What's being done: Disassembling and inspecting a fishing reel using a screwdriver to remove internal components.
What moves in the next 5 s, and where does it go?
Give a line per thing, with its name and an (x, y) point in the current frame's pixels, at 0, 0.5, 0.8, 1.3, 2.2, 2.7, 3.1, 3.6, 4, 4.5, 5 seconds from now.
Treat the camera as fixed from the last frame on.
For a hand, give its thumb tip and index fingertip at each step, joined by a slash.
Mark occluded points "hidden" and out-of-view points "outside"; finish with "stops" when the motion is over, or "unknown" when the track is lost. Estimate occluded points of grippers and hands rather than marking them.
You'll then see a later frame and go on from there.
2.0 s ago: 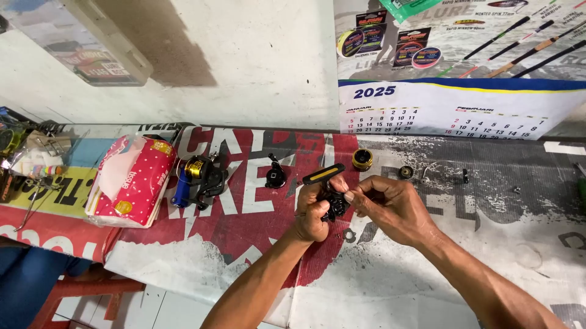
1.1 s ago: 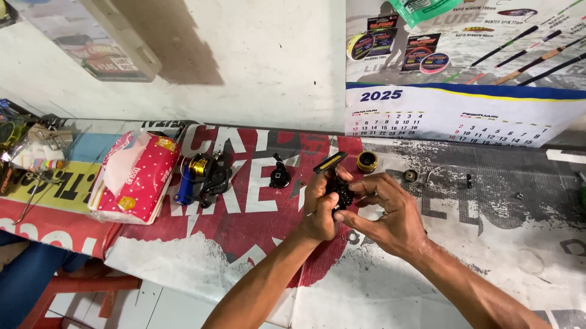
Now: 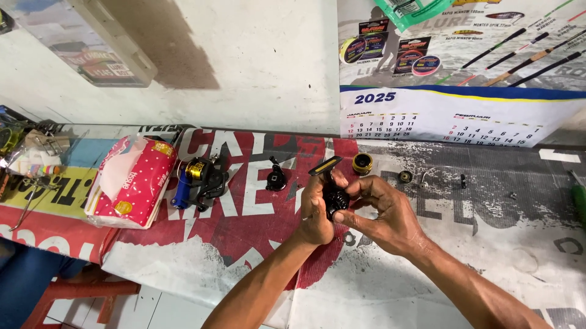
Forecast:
black fishing reel body: (336, 198) (339, 201) (337, 204) (337, 202) (342, 209) (340, 208) (343, 207) (343, 202) (345, 201) (343, 200) (328, 187)
left hand: (336, 206)/(343, 179) (336, 191)/(341, 190) (313, 238)/(352, 194) (314, 249)/(351, 191) (318, 227)/(354, 198) (316, 217)/(350, 201) (332, 205)/(361, 200) (325, 175)/(342, 159) (302, 173)/(360, 189) (311, 175)/(358, 187) (281, 166)/(334, 172)
right hand: (336, 218)/(348, 192) (342, 222)/(352, 199) (344, 224)/(355, 195) (348, 216)/(358, 192) (343, 217)/(344, 202) (340, 218)/(345, 203) (334, 224)/(349, 207) (343, 218)/(347, 198) (348, 217)/(341, 190) (351, 215)/(342, 197) (340, 216)/(332, 212)

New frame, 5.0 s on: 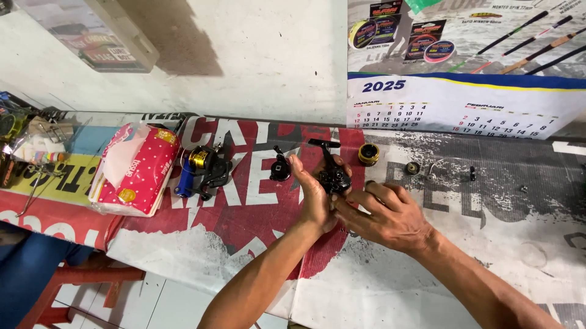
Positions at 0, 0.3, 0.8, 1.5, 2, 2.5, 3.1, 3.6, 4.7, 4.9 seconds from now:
black fishing reel body: (333, 178) (334, 177) (344, 185) (348, 187) (348, 188) (345, 189) (352, 196) (357, 198) (348, 184) (349, 183)
left hand: (286, 156)/(339, 163) (284, 158)/(338, 161) (313, 163)/(351, 167) (345, 168)/(349, 170) (348, 171)/(348, 171) (348, 156)/(370, 158) (352, 173)/(343, 200) (354, 177)/(353, 204) (323, 158)/(370, 166) (340, 163)/(338, 150)
right hand: (345, 208)/(337, 204) (349, 200)/(345, 199) (354, 202)/(348, 176) (355, 200)/(348, 180) (358, 199)/(351, 183) (345, 206)/(351, 178) (347, 206)/(353, 196) (355, 212)/(363, 199) (355, 200)/(352, 175) (355, 197)/(353, 173)

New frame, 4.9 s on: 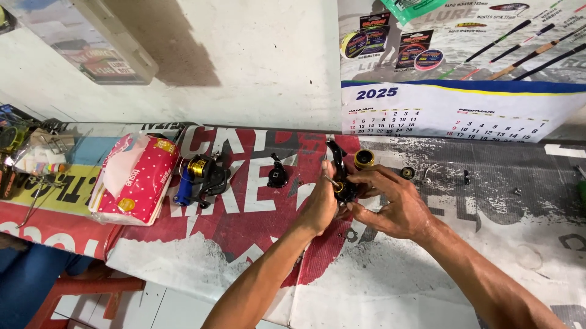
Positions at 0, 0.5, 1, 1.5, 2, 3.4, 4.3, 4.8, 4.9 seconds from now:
black fishing reel body: (344, 188) (342, 186) (344, 188) (333, 187) (327, 189) (332, 190) (344, 203) stops
left hand: (336, 168)/(334, 156) (322, 160)/(354, 153) (342, 182)/(351, 178) (323, 181)/(347, 166) (318, 188)/(341, 164) (328, 183)/(343, 174) (332, 214)/(362, 188) (344, 221)/(357, 192) (343, 217)/(358, 192)
right hand: (350, 202)/(348, 178) (350, 198)/(346, 175) (350, 202)/(351, 183) (343, 206)/(354, 177) (340, 205)/(342, 188) (345, 209)/(347, 188) (343, 219)/(345, 202) (347, 226)/(348, 205) (346, 224)/(348, 205)

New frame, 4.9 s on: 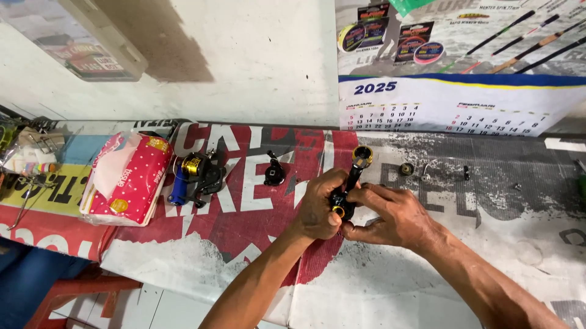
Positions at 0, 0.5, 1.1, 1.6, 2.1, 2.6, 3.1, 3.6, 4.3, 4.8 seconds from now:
black fishing reel body: (342, 201) (347, 203) (347, 197) (340, 178) (403, 182) (403, 185) (367, 169) (361, 161) (351, 172) (335, 171)
screwdriver with red-collared handle: hidden hidden outside outside outside outside outside (402, 185) (398, 205) (385, 195)
left hand: (341, 219)/(357, 192) (345, 207)/(353, 200) (327, 168)/(359, 184) (314, 151)/(353, 164) (398, 161)/(423, 168) (397, 167)/(423, 172) (361, 155)/(381, 159) (348, 149)/(375, 149) (338, 153)/(370, 156) (329, 153)/(354, 160)
right hand: (344, 225)/(347, 206) (345, 223)/(348, 204) (339, 223)/(348, 193) (434, 206)/(435, 177) (564, 297)/(561, 299) outside outside (414, 201)/(406, 188) (407, 208)/(391, 193) (400, 207)/(391, 177)

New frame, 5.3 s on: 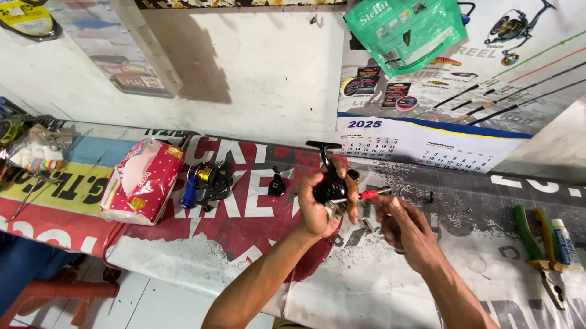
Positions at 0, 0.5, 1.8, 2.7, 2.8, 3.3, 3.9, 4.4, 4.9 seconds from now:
black fishing reel body: (330, 187) (334, 193) (338, 193) (336, 191) (329, 183) (324, 175) stops
screwdriver with red-collared handle: (369, 195) (364, 187) (361, 194) (364, 190) (372, 189) (372, 209) (376, 211) (371, 212) (365, 211)
left hand: (323, 176)/(343, 179) (324, 176)/(343, 179) (329, 187)/(346, 182) (325, 180)/(345, 182) (315, 173)/(337, 173) (317, 164)/(329, 166) stops
right hand: (393, 201)/(369, 202) (367, 193)/(359, 193) (362, 213)/(375, 197) (371, 198)/(363, 193) (378, 202)/(374, 189) (378, 222)/(370, 202) (389, 222)/(374, 205) (384, 218)/(369, 206) (374, 225)/(366, 203)

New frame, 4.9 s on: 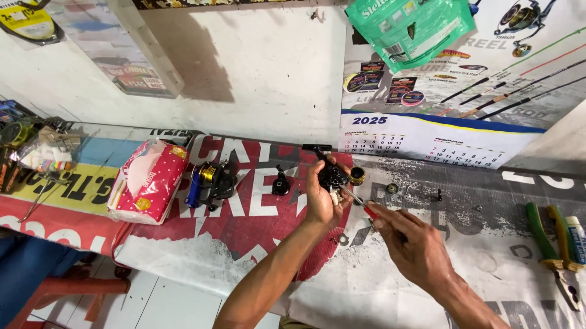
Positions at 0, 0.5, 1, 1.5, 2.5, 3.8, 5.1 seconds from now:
black fishing reel body: (331, 175) (328, 173) (327, 177) (331, 187) (339, 185) (356, 194) (334, 178)
screwdriver with red-collared handle: (370, 211) (375, 212) (385, 215) (387, 219) (382, 211) (376, 200) (379, 201)
left hand: (321, 163)/(335, 164) (322, 161)/(337, 163) (325, 164)/(337, 169) (329, 175)/(352, 178) (337, 173)/(352, 179) (353, 176)/(369, 187) (329, 164)/(352, 178)
right hand: (380, 224)/(371, 202) (387, 226)/(372, 203) (399, 230)/(384, 203) (402, 235)/(386, 210) (399, 231)/(384, 206) (361, 216)/(370, 186) (381, 218)/(372, 189)

